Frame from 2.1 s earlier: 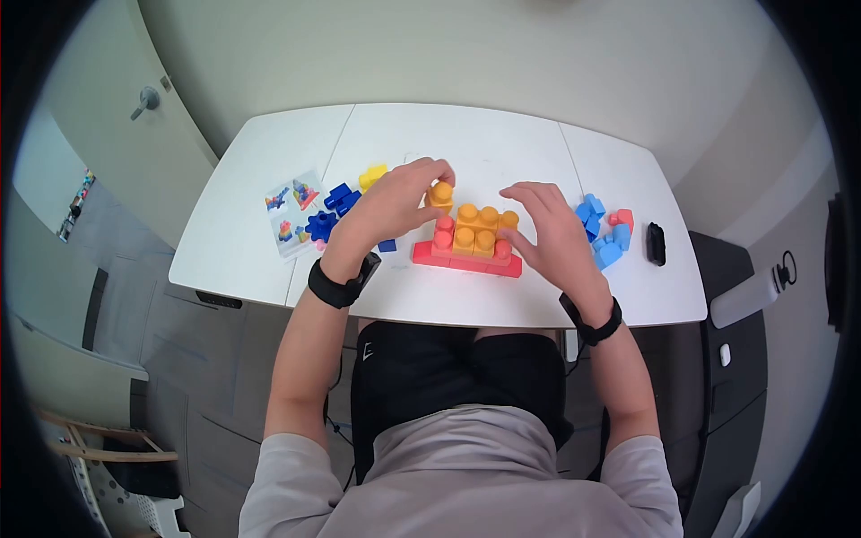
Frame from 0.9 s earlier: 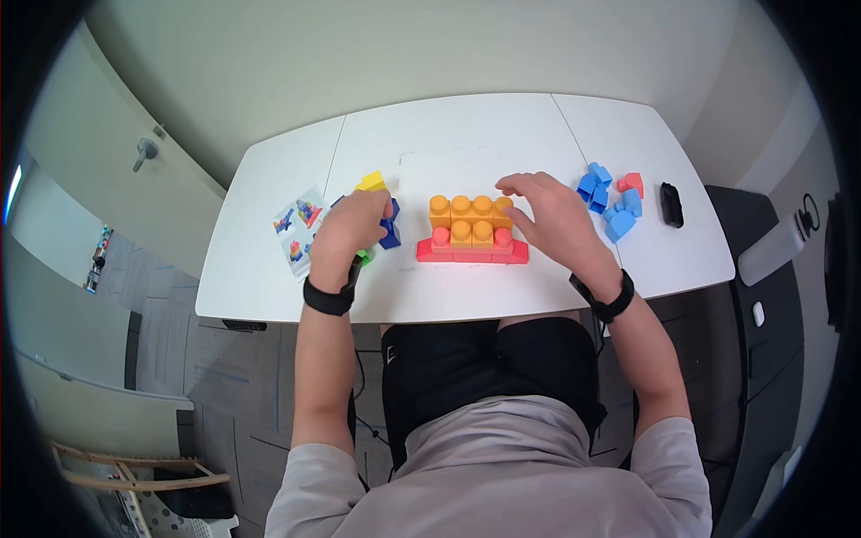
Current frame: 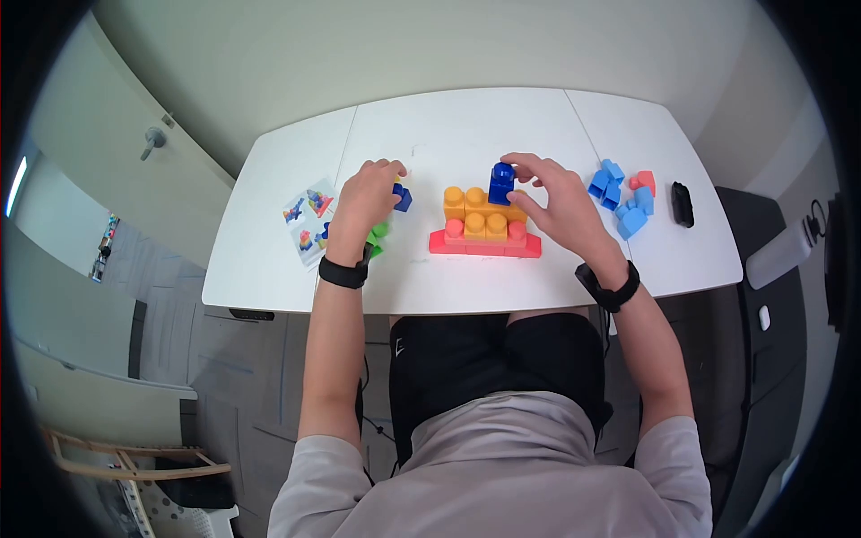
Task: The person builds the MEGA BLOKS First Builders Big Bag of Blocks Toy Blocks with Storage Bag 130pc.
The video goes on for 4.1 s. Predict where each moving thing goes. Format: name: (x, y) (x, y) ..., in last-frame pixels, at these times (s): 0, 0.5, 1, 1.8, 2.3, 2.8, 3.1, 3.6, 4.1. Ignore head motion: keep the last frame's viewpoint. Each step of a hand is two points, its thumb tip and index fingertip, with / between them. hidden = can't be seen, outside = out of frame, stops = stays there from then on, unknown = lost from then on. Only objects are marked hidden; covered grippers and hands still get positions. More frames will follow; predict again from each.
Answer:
dark blue block: (401, 198) (410, 178) (473, 191) (476, 198) stops
dark blue block: (348, 200) (348, 200) (348, 200) hidden hidden (373, 154) (495, 188) (508, 181) (470, 149)
dark blue block: (362, 203) (362, 203) (362, 203) (362, 203) (360, 195) (388, 166) (514, 171) (529, 156) (507, 149)
left hand: (395, 193)/(401, 172) (402, 176)/(405, 162) (475, 187)/(477, 165) (355, 209)/(351, 176) (355, 213)/(351, 177) (374, 179)/(378, 133) (477, 193)/(522, 143) (491, 180)/(530, 126) (478, 155)/(456, 113)
right hand: (517, 193)/(506, 159) (510, 197)/(499, 166) (508, 200)/(498, 169) (508, 206)/(501, 163) (512, 206)/(504, 163) (528, 171)/(530, 131) (522, 159)/(513, 136) (517, 170)/(511, 134) (501, 166)/(514, 130)

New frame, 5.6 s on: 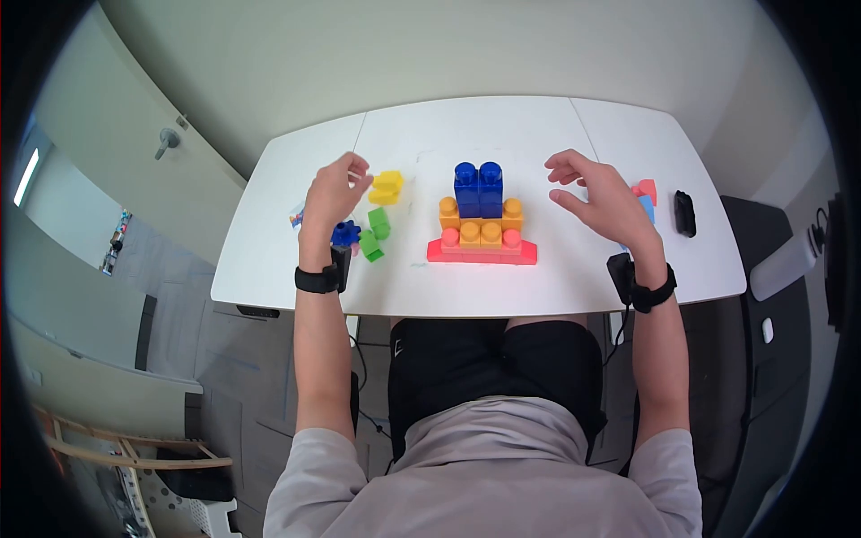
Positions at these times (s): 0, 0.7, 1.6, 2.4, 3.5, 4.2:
yellow block: (387, 180) (387, 180) (387, 180) (391, 155) (409, 160) (449, 201)
yellow block: (383, 195) (383, 195) (383, 195) (399, 167) (545, 153) (514, 202)
left hand: (368, 175)/(362, 166) (382, 208)/(373, 189) (371, 203)/(365, 185) (398, 177)/(395, 152) (415, 170)/(402, 139) (442, 209)/(449, 180)
right hand: (553, 191)/(553, 165) (658, 162)/(658, 148) (646, 177)/(647, 164) (616, 175)/(613, 154) (547, 165)/(551, 132) (519, 205)/(511, 177)

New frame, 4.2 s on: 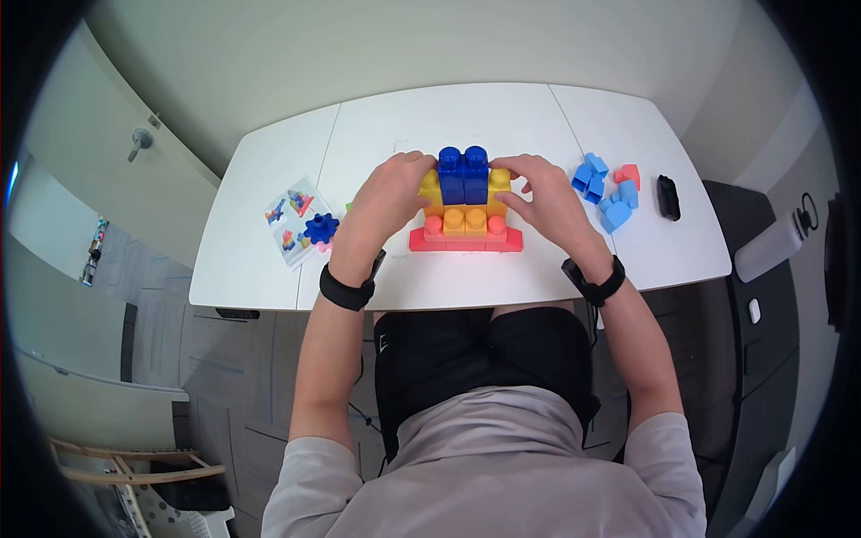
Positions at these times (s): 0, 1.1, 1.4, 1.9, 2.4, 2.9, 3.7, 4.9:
green block: hidden (413, 163) (472, 199) (504, 162) stops
green block: (351, 239) (351, 239) (351, 239) (351, 239) (354, 242) (386, 169) (426, 171) (422, 166)
medium blue block: (581, 178) (581, 178) (581, 178) (581, 178) (581, 178) (581, 178) (581, 178) (550, 202)
medium blue block: (595, 190) (595, 190) (595, 190) (595, 190) (595, 190) (595, 190) (595, 190) (569, 209)
left hand: (424, 197)/(431, 166) (408, 164)/(394, 135) (459, 188)/(447, 160) (348, 231)/(346, 200) (345, 247)/(347, 209) (394, 186)/(387, 154) (429, 190)/(432, 148) (410, 177)/(410, 151)
right hand: (504, 190)/(495, 162) (493, 195)/(490, 147) (479, 221)/(474, 174) (506, 169)/(507, 138) (501, 174)/(501, 145) (500, 174)/(500, 141) (498, 175)/(499, 141) (564, 204)/(556, 171)

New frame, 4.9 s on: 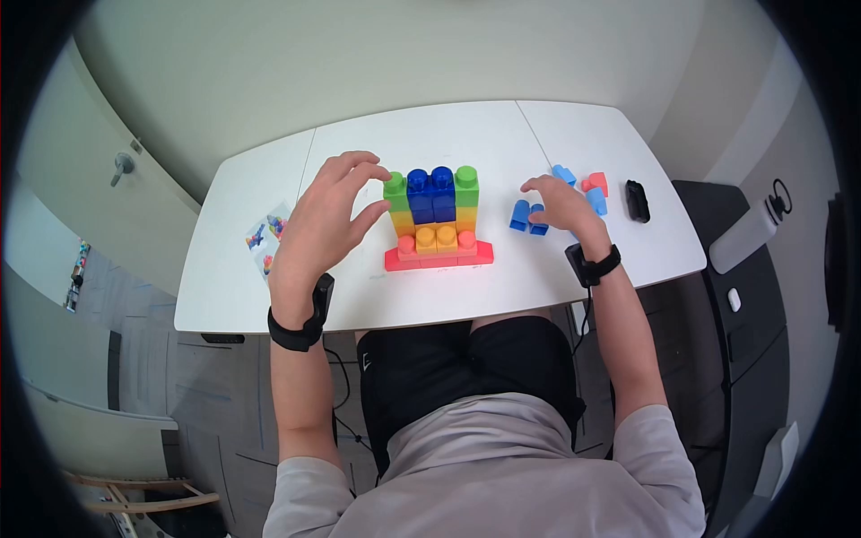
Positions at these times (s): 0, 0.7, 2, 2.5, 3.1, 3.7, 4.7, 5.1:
medium blue block: (519, 215) (515, 217) (445, 185) (416, 158) (418, 166) (412, 176) stops
medium blue block: (538, 221) (530, 231) (475, 178) (444, 155) (441, 165) (437, 174) stops
light blue rounded wide block: (584, 221) (584, 221) (584, 221) (584, 221) (584, 221) (584, 221) (579, 227) (536, 171)
left hand: (383, 199)/(382, 175) (384, 211)/(385, 182) (464, 202)/(434, 168) (424, 173)/(417, 139) (424, 177)/(410, 146) (390, 162)/(379, 134) (384, 168)/(378, 145) (389, 172)/(383, 149)
right hand: (534, 216)/(524, 186) (511, 227)/(508, 200) (482, 198)/(473, 121) (446, 164)/(445, 125) (446, 174)/(447, 137) (566, 175)/(569, 162) (573, 210)/(577, 197) (545, 151)/(532, 140)

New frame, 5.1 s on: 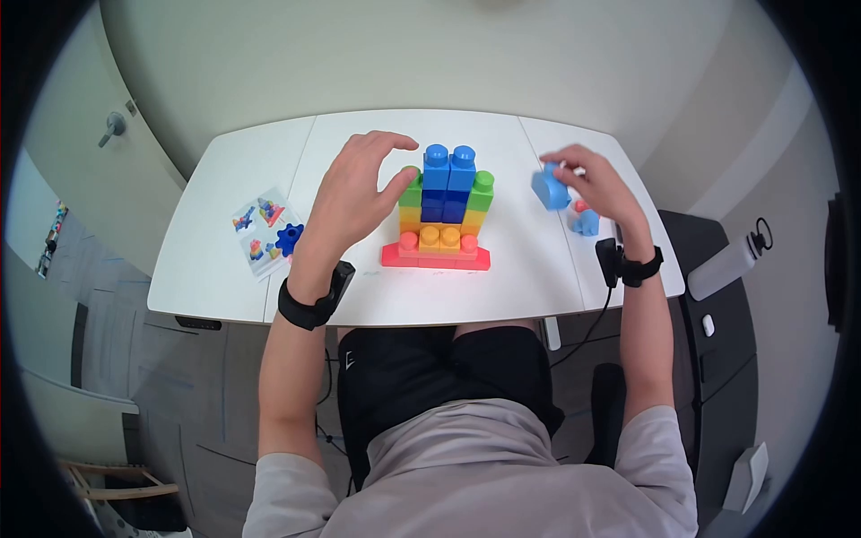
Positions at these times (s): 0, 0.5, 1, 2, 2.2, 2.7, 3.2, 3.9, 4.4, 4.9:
light blue rounded wide block: (550, 187) (444, 139) (441, 147) (459, 151) stops
light blue single block: hidden hidden hidden (557, 195) (552, 181) (449, 117) (472, 117) stops
light blue block with peg: (585, 223) (585, 223) (585, 223) (585, 223) (585, 223) (585, 223) (585, 223) (585, 217) (527, 240) (436, 227)
left hand: (411, 168)/(407, 144) (439, 183)/(424, 149) (435, 183)/(421, 147) (410, 165)/(403, 134) (411, 167)/(404, 137) (427, 180)/(418, 146) (409, 173)/(400, 139) (402, 171)/(392, 141) (512, 259)/(525, 220) (423, 235)/(430, 205)
right hand: (555, 169)/(543, 157) (474, 119)/(453, 107) (455, 147)/(443, 119) (556, 193)/(560, 176) (552, 186)/(553, 166) (459, 128)/(452, 84) (558, 141)/(559, 110) (586, 224)/(588, 201) (528, 259)/(537, 216) (523, 231)/(526, 209)

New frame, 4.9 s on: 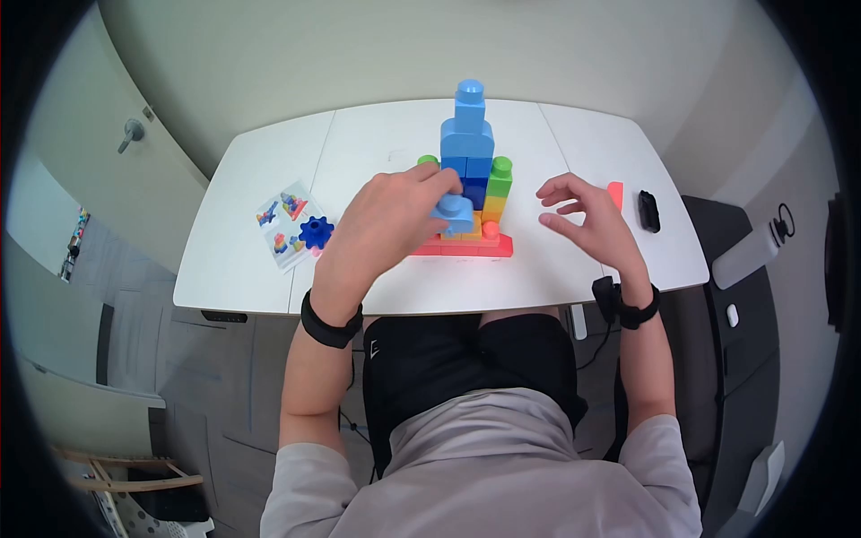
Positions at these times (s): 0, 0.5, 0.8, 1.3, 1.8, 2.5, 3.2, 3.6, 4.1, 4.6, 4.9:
coral red block with peg: (615, 194) (615, 194) (609, 193) (589, 170) (573, 175) (519, 209) (493, 209) stops
dark blue gear: (316, 233) (316, 233) (316, 233) (316, 233) (316, 233) (316, 233) (316, 233) (316, 233) (317, 233) (281, 169) (281, 142)
left hand: (441, 222)/(447, 192) (439, 214)/(442, 194) (435, 215)/(436, 197) (441, 212)/(440, 196) (451, 197)/(448, 136) (442, 199)/(441, 163) (447, 210)/(451, 196) (434, 203)/(439, 187) (311, 235)/(300, 208) (284, 180)/(267, 155) (294, 154)/(264, 118)
right hand: (542, 216)/(545, 194) (602, 185)/(614, 167) (607, 203)/(609, 179) (591, 165)/(585, 149) (598, 167)/(564, 144) (511, 223)/(524, 181) (501, 222)/(498, 190) (502, 223)/(500, 190) (516, 213)/(516, 196) (528, 205)/(526, 190) (537, 192)/(535, 176)

